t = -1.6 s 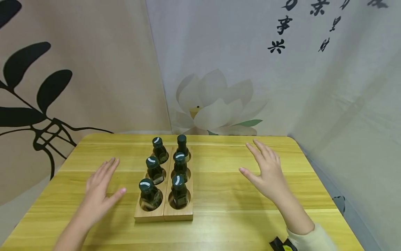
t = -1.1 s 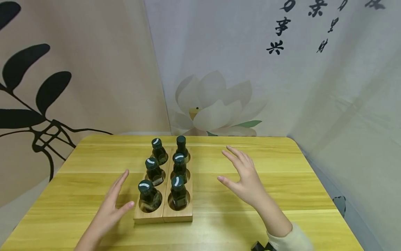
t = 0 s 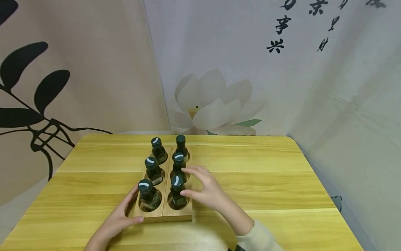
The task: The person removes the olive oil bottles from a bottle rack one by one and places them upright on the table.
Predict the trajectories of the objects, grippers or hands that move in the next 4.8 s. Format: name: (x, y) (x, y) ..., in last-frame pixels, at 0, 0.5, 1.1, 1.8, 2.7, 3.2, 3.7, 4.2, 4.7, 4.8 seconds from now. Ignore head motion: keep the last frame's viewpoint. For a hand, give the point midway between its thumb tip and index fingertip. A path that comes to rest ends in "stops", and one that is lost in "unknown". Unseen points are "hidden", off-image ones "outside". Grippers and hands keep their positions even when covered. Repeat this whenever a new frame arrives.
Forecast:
small olive oil bottle: (178, 192) (178, 192) (178, 192) (185, 181) (204, 150) (208, 140) (208, 143) (207, 150) (206, 153) (206, 154)
right hand: (178, 180) (171, 182) (170, 182) (181, 168) (201, 137) (205, 128) (205, 131) (203, 138) (203, 142) (203, 142)

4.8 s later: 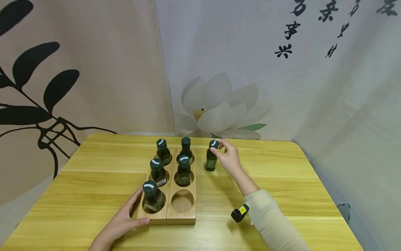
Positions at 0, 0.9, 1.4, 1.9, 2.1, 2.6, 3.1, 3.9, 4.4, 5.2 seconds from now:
small olive oil bottle: (184, 172) (184, 172) (184, 172) (184, 171) (184, 171) (186, 167) (192, 161) (221, 151) (233, 146) (231, 152)
right hand: (208, 145) (193, 148) (181, 158) (178, 160) (177, 160) (180, 155) (187, 147) (219, 137) (232, 132) (229, 138)

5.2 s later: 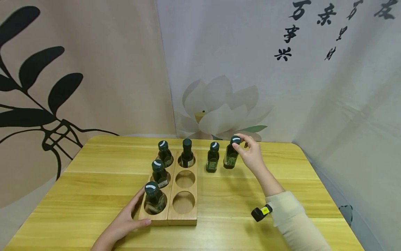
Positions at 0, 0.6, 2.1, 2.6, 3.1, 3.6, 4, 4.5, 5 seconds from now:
dark round bottle with plain cap: (187, 153) (187, 153) (187, 153) (187, 153) (186, 153) (186, 154) (187, 152) (188, 146) (192, 138)
right hand: (230, 140) (228, 147) (199, 138) (186, 141) (183, 142) (182, 142) (182, 141) (183, 132) (187, 122)

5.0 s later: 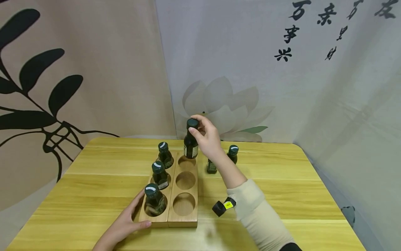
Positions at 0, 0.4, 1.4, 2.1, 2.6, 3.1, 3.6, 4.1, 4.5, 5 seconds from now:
dark round bottle with plain cap: (191, 139) (200, 135) (246, 132) (255, 145) (251, 157) (247, 162) stops
right hand: (186, 123) (198, 116) (247, 112) (257, 127) (251, 140) (248, 147) (248, 149) (246, 140) (221, 143) (185, 160)

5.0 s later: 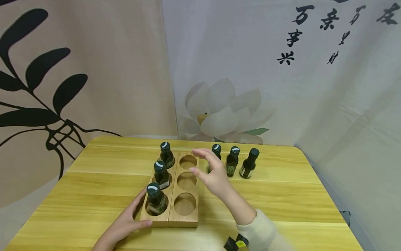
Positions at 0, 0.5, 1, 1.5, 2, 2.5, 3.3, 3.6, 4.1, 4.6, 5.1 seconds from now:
small olive oil bottle: (156, 198) (156, 198) (155, 198) (155, 198) (155, 197) (159, 192) (182, 170) (194, 164) (213, 160) (218, 164) (217, 175)
right hand: (187, 161) (162, 176) (150, 187) (146, 189) (146, 188) (149, 180) (175, 156) (189, 150) (209, 145) (215, 150) (213, 161)

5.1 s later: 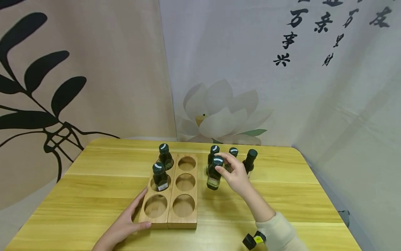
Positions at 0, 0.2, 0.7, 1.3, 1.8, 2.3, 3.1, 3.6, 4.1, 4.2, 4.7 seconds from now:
small olive oil bottle: (215, 174) (213, 177) (212, 181) stops
small olive oil bottle: (160, 177) (160, 177) (160, 177) (160, 177) (160, 177) (160, 177) (160, 177) (160, 173) (162, 165) (164, 164) (166, 147)
right hand: (211, 161) (210, 165) (208, 170) (207, 163) (181, 162) (160, 165) (152, 167) (152, 163) (155, 155) (156, 153) (171, 139)

